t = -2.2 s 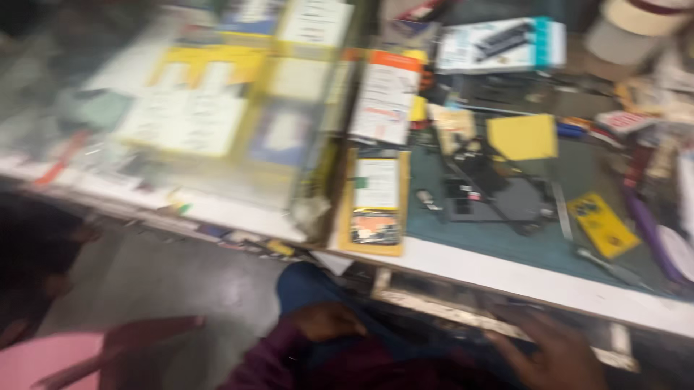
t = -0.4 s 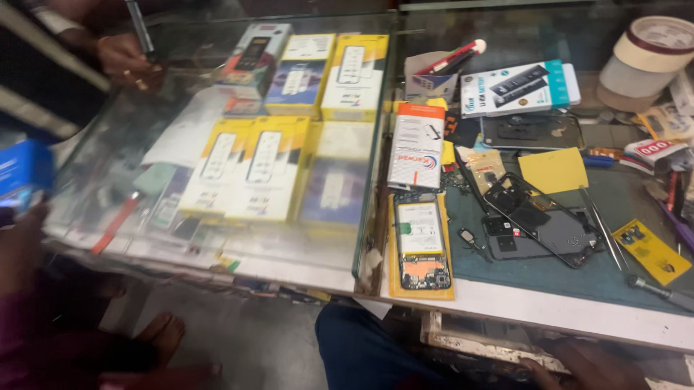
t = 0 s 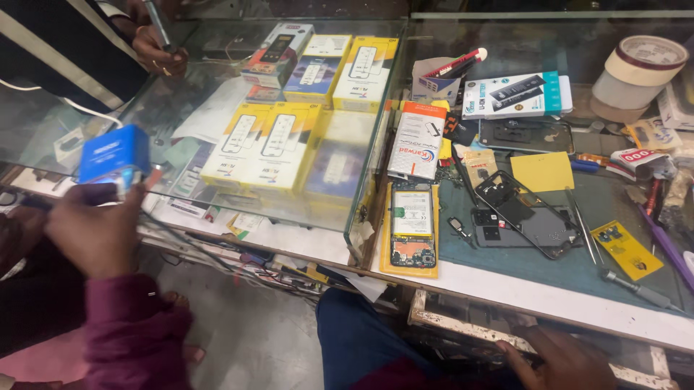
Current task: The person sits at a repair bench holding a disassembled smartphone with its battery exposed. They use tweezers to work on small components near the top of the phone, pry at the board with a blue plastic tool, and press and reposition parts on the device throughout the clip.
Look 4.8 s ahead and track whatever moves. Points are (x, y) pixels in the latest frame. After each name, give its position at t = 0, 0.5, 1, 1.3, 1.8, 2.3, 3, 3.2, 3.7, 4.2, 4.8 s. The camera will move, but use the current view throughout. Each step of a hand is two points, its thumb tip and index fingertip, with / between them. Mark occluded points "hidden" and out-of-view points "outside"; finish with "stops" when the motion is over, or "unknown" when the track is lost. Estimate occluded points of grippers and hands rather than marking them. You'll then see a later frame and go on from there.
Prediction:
blue box-shaped device with cables: (114, 158) (142, 142) (136, 147) hidden hidden hidden hidden hidden hidden hidden hidden
opened smartphone with exposed battery: (413, 224) (413, 224) (413, 224) (413, 224) (413, 224) (417, 225) (440, 278) (443, 331) (480, 377) (497, 387) outside
small dark teal circuit board: hidden hidden hidden hidden (416, 190) (414, 189) (424, 225) (426, 276) (489, 325) (509, 336) (518, 344)
left hand: (136, 191)/(110, 194) (177, 169)/(143, 175) (213, 244)/(161, 241) (304, 303)/(300, 296) (406, 304)/(384, 255) (408, 277)/(396, 250) (415, 291)/(419, 271) (435, 299)/(450, 274) (489, 353)/(505, 342) (512, 365)/(530, 356) (514, 376)/(530, 368)
right hand: (501, 349)/(517, 325) (501, 340)/(520, 320) (509, 344)/(527, 337) (535, 344)/(543, 342) (452, 278)/(457, 254) (434, 261)/(441, 242) (488, 331)/(482, 299) outside/(488, 351) (521, 343)/(511, 317) (534, 347)/(526, 329) (537, 355)/(532, 341)

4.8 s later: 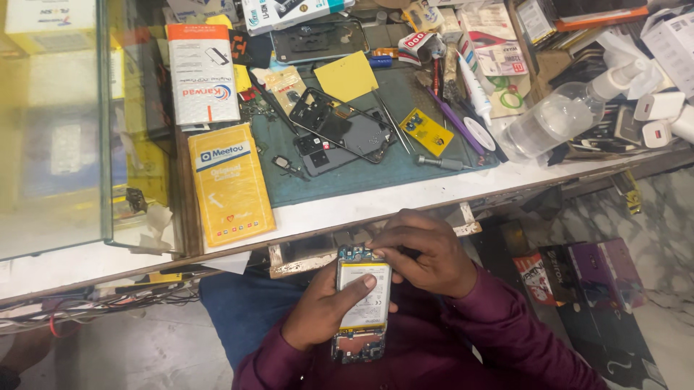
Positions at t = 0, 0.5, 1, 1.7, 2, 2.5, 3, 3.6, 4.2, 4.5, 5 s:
metal tweezers: (393, 122) (393, 122) (393, 122) (393, 122) (393, 122) (393, 122) (393, 122) (395, 121) (421, 102) (442, 131) (448, 230)
small dark teal circuit board: (359, 255) (362, 255) (363, 253) (372, 256) (374, 256) (378, 257) (345, 245) (347, 244) (344, 243) (347, 242) (353, 244)
left hand: (371, 278)/(383, 262) (372, 280)/(383, 264) (374, 277)/(386, 259) (384, 280)/(393, 264) (386, 282)/(394, 265) (385, 281)/(394, 262) (354, 264)/(364, 245) (357, 262)/(366, 248) (352, 259)/(365, 246) (353, 258)/(366, 249) (359, 259)/(369, 249)
right hand: (380, 252)/(373, 243) (380, 256)/(375, 244) (386, 255)/(378, 240) (386, 250)/(391, 243) (387, 247)/(391, 241) (381, 245)/(389, 246) (462, 166)/(460, 155) (407, 138)/(412, 128) (439, 122)/(438, 118) (450, 173)/(445, 150) (405, 238)/(412, 218)

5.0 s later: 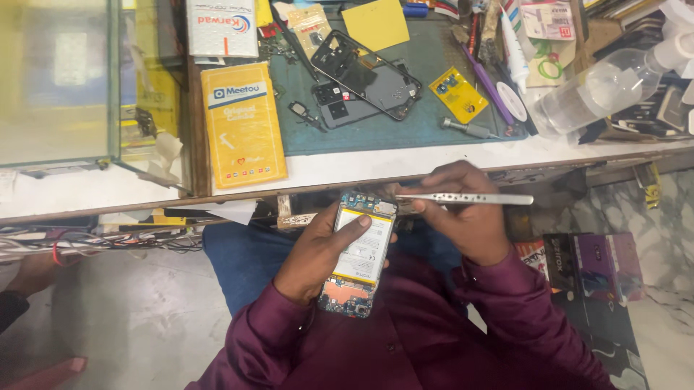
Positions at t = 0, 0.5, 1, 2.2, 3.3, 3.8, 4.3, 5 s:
opened smartphone with exposed battery: (358, 253) (357, 254) (359, 257) (359, 260) (349, 270) (343, 269) (341, 274) (349, 277)
metal tweezers: (464, 198) (443, 209) (448, 209) (446, 208) (423, 201) (428, 197) (412, 198) (413, 210)
small dark teal circuit board: (363, 202) (362, 200) (367, 205) (368, 209) (359, 215) (357, 230) (365, 242) (375, 243)
left hand: (367, 220)/(378, 211) (367, 219)/(378, 206) (371, 223)/(382, 215) (372, 226)/(382, 217) (360, 232)/(375, 217) (361, 251)/(363, 230) (357, 262)/(366, 233) (372, 263)/(365, 227)
right hand: (417, 203)/(426, 184) (398, 211)/(400, 197) (401, 211)/(405, 202) (401, 215)/(406, 204) (397, 213)/(396, 202) (393, 214)/(390, 212) (390, 219)/(388, 223) (389, 220)/(389, 214)

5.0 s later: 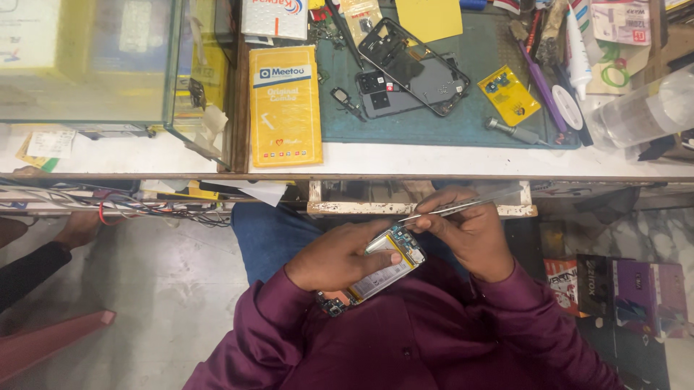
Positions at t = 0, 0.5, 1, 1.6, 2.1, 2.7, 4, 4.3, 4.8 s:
opened smartphone with exposed battery: (374, 270) (375, 272) (374, 274) (375, 275) (372, 271) (366, 250) (387, 246) stops
metal tweezers: (450, 210) (442, 214) (448, 208) (448, 218) (463, 216) (479, 233) (421, 250) (428, 237) (398, 258)
small dark teal circuit board: (404, 239) (403, 240) (406, 246) (409, 252) (404, 241) (380, 201) stops
left hand: (399, 258)/(395, 222) (398, 259)/(406, 236) (399, 263)/(407, 245) (400, 264)/(404, 254) (397, 258)/(407, 247) (381, 218)/(397, 217) (335, 200)/(389, 176) (339, 204)/(390, 180) (343, 203)/(388, 179)
right hand: (422, 218)/(421, 211) (418, 223)/(419, 218) (419, 229)/(418, 222) (426, 231)/(425, 225) (426, 226)/(427, 215) (424, 226)/(431, 210) (390, 235)/(393, 215) (397, 228)/(395, 210) (381, 240)/(374, 225)

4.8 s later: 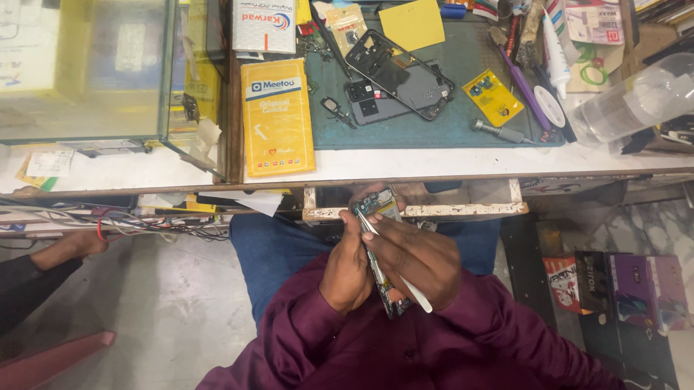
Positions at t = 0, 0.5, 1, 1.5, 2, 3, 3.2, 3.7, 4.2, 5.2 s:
opened smartphone with exposed battery: (385, 251) (381, 252) (382, 252) (380, 252) (383, 262) (384, 260) (384, 257) (378, 252) (357, 244) (291, 129)
metal tweezers: (394, 260) (394, 261) (395, 266) (433, 270) (426, 220) (545, 78) (522, 53) (532, 76) (526, 93) hidden
small dark teal circuit board: (369, 204) (372, 203) (373, 205) (371, 206) (379, 212) (505, 57) (471, 60) stops
left hand: (338, 209)/(381, 184) (343, 205)/(382, 187) (345, 209)/(388, 189) (345, 208)/(386, 191) (352, 212)/(399, 205) (390, 233)/(396, 189) (390, 232)/(396, 195) (384, 225)/(399, 204) (364, 214)/(364, 193) (298, 106)/(267, 66)
right hand: (376, 244)/(369, 229) (370, 266)/(368, 232) (376, 249)/(371, 237) (406, 254)/(407, 241) (396, 221)/(398, 208) (517, 68)/(529, 51) (498, 49)/(508, 33) (519, 96)/(545, 105) (520, 104)/(540, 109) (483, 118)/(502, 99)

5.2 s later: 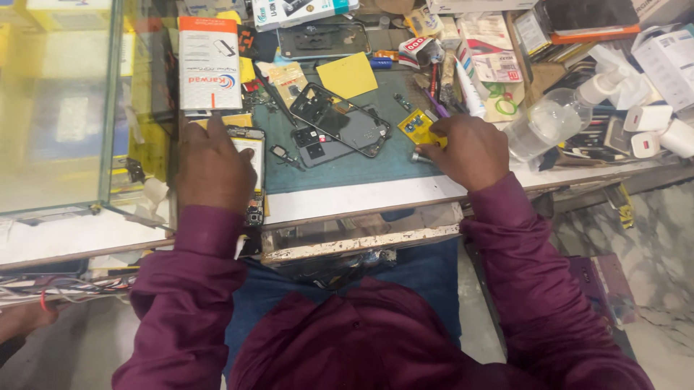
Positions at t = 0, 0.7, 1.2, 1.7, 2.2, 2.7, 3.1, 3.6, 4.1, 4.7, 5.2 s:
small yellow parts packet: (422, 130) (379, 184) (352, 249) (356, 288) (332, 264) (350, 280) (339, 279) (347, 285) (346, 260) hidden hidden
small blue circuit board: (414, 124) (376, 179) (345, 244) hidden hidden hidden hidden hidden hidden (380, 251) (369, 257)
left hand: (250, 156)/(216, 122) (355, 233)/(355, 198) (352, 259)/(353, 241) (351, 280)/(360, 263) (345, 273)/(337, 273) (348, 277)/(344, 280) (346, 280)/(343, 275) (346, 285)/(341, 282) (342, 280)/(333, 263) (205, 92)/(203, 74) (345, 241)/(342, 230)
right hand: (421, 151)/(435, 133) (410, 191)/(415, 184) (371, 252)/(368, 221) (388, 276)/(376, 278) (354, 273)/(352, 247) (382, 252)/(381, 249) (373, 266)/(366, 254) (382, 276)/(373, 268) (381, 267)/(376, 250) (394, 250)/(393, 242) (386, 261)/(385, 245)

